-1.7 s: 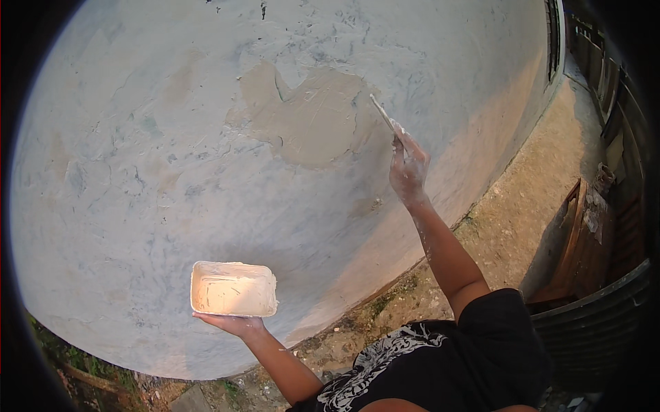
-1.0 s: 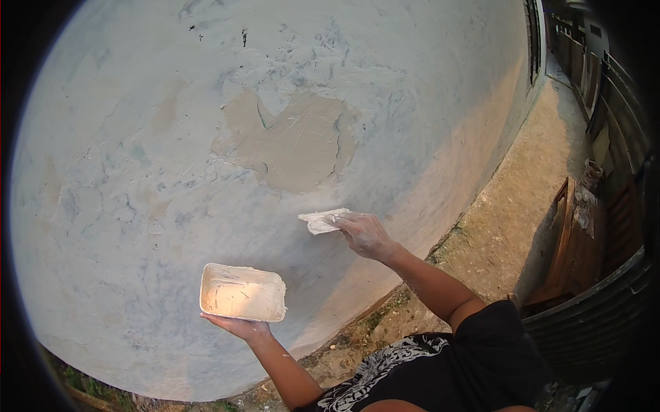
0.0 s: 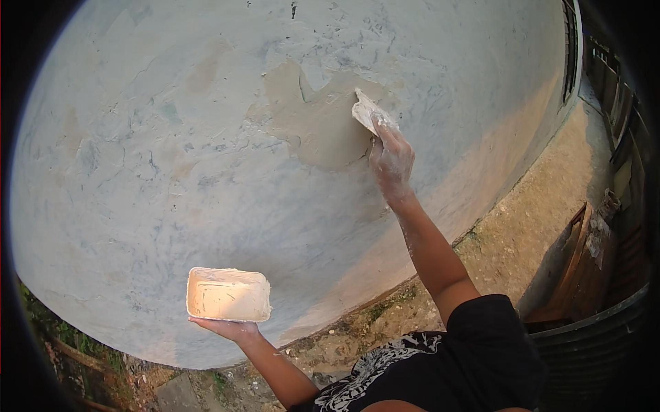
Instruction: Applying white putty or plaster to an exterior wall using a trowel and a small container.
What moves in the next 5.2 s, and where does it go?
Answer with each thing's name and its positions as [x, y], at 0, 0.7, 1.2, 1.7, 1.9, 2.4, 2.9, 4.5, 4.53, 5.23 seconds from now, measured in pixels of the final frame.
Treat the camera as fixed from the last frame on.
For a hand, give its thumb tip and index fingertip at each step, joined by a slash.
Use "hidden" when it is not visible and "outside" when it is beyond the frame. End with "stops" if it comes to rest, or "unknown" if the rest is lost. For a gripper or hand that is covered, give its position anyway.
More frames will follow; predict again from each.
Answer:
white rectangular plastic putty container: [229, 295] [240, 283] [242, 279] [246, 276] [245, 273] [274, 268] [302, 276] [318, 269] [322, 268] [326, 276]
flat putty-covered scraper trowel: [372, 114] [338, 170] [344, 174] [386, 108] [325, 150] [361, 219] [362, 264] [351, 299] [354, 299] [416, 245]
left hand: [189, 319]/[197, 285] [198, 306]/[208, 273] [199, 302]/[210, 269] [202, 297]/[214, 266] [200, 294]/[211, 262] [224, 274]/[244, 246] [257, 277]/[278, 253] [282, 273]/[309, 250] [285, 272]/[312, 249] [283, 271]/[304, 247]
right hand: [375, 140]/[372, 121] [349, 187]/[338, 172] [353, 190]/[341, 177] [392, 129]/[390, 112] [336, 173]/[326, 154] [372, 223]/[367, 213] [366, 277]/[365, 267] [368, 311]/[352, 302] [371, 311]/[355, 303] [422, 256]/[419, 244]

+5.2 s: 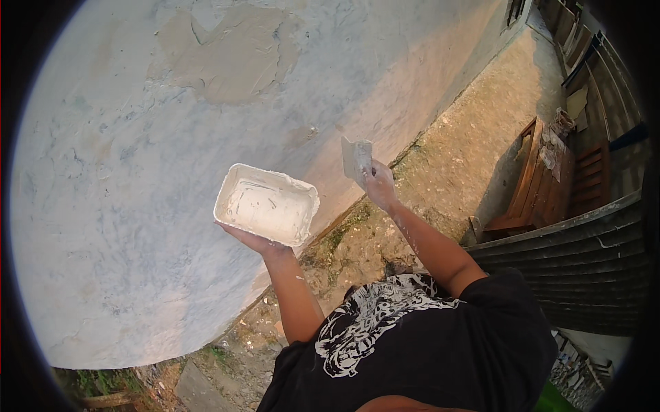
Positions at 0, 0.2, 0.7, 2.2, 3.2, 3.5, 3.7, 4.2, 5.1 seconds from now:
white rectangular plastic putty container: [266, 205] [260, 238] [251, 270] [265, 292] [291, 240] [283, 233] [286, 244] [309, 251] [315, 251]
flat putty-covered scraper trowel: [357, 159] [369, 142] [297, 177] [278, 257] [350, 231] [354, 240] [346, 236] [352, 216] [368, 247]
left hand: [222, 211]/[238, 181] [221, 250]/[232, 220] [221, 284]/[227, 256] [250, 286]/[258, 279] [258, 235]/[277, 220] [242, 232]/[261, 205] [261, 248]/[275, 210] [274, 237]/[296, 209] [294, 243]/[315, 233]
right hand: [365, 169]/[360, 157] [367, 142]/[365, 136] [313, 187]/[311, 180] [285, 260]/[286, 259] [354, 237]/[355, 231] [363, 233]/[364, 224] [353, 230]/[355, 222] [363, 218]/[372, 202] [373, 249]/[372, 246]

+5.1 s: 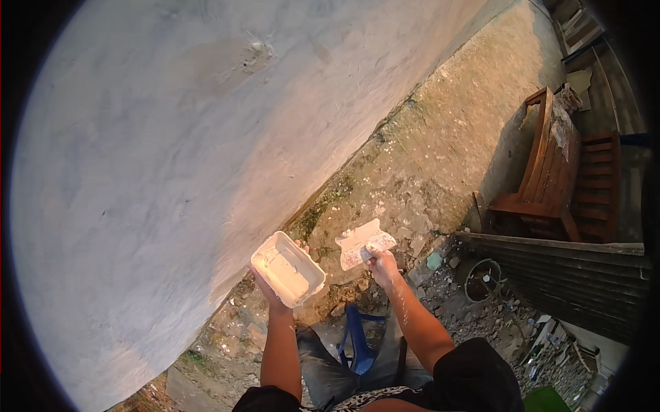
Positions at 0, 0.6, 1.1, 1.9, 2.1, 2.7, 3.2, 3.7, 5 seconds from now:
white rectangular plastic putty container: [288, 269] [274, 268] [290, 265] [267, 276] [267, 283] [258, 283] [193, 272] [107, 332] [80, 359]
flat putty-covered scraper trowel: [363, 244] [298, 214] [322, 197] [294, 223] [309, 219] [291, 244] [288, 239] [155, 339] [182, 401]
left hand: [253, 260]/[283, 239] [247, 263]/[265, 251] [259, 257]/[274, 249] [242, 268]/[262, 259] [242, 274]/[263, 265] [226, 276]/[243, 264] [138, 281]/[163, 241] [75, 343]/[72, 286] [98, 403]/[65, 347]
right hand: [370, 246]/[368, 241] [296, 225]/[297, 225] [313, 206]/[314, 208] [298, 233]/[300, 233] [312, 225]/[316, 225] [297, 252]/[296, 247] [307, 261]/[307, 238] [208, 359]/[165, 356] outside/[172, 378]

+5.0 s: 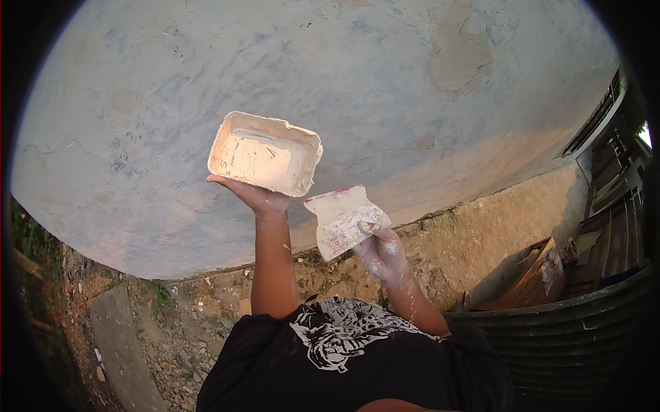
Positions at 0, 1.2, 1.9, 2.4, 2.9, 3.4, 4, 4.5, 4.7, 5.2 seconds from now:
white rectangular plastic putty container: [265, 153] [259, 170] [294, 178] [295, 186] [277, 172] [284, 165] [307, 195] [312, 257] [313, 260] [291, 267]
flat putty-covered scraper trowel: [345, 219] [332, 215] [353, 172] [294, 155] [296, 172] [333, 196] [396, 191] [349, 265] [344, 257] [335, 255]
left hand: [206, 182]/[232, 137] [211, 193]/[232, 152] [242, 149]/[277, 132] [248, 149]/[291, 141] [223, 153]/[264, 134] [232, 150]/[269, 127] [269, 179]/[295, 168] [294, 240]/[307, 240] [296, 243]/[307, 245] [277, 250]/[287, 253]
right hand: [367, 223]/[355, 205] [354, 220]/[335, 205] [367, 181]/[369, 156] [314, 163]/[316, 139] [317, 177]/[319, 156] [326, 186]/[324, 162] [403, 191]/[394, 177] [353, 266]/[351, 264] [344, 258]/[345, 258] [332, 258]/[335, 256]

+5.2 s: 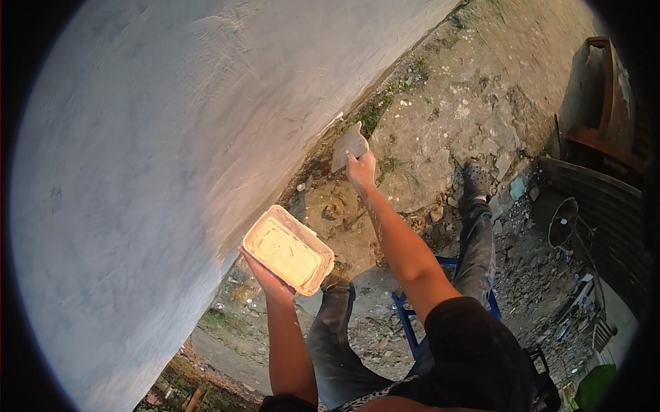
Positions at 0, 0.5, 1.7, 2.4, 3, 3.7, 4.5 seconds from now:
white rectangular plastic putty container: [288, 250] [291, 244] [301, 223] [311, 214] [312, 222] [281, 269] [317, 261]
flat putty-covered scraper trowel: [350, 146] [330, 162] [322, 151] [366, 123] [367, 119] [324, 142] [343, 165]
left hand: [240, 248]/[264, 227] [243, 244]/[265, 222] [263, 233]/[276, 209] [269, 209]/[291, 189] [266, 218]/[288, 200] [238, 263]/[256, 247] [266, 243]/[296, 220]
right hand: [348, 155]/[350, 148] [333, 174]/[336, 166] [330, 158]/[331, 157] [367, 130]/[368, 128] [370, 121]/[367, 119] [321, 155]/[322, 151] [352, 164]/[352, 159]

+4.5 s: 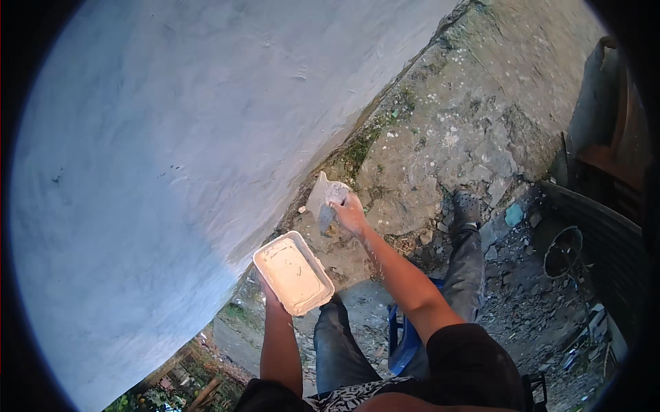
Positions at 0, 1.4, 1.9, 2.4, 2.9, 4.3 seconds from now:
white rectangular plastic putty container: [294, 273] hidden hidden [310, 233] [336, 213] [319, 202]
flat putty-covered scraper trowel: [326, 198] hidden hidden [520, 168] [387, 140] [351, 138]

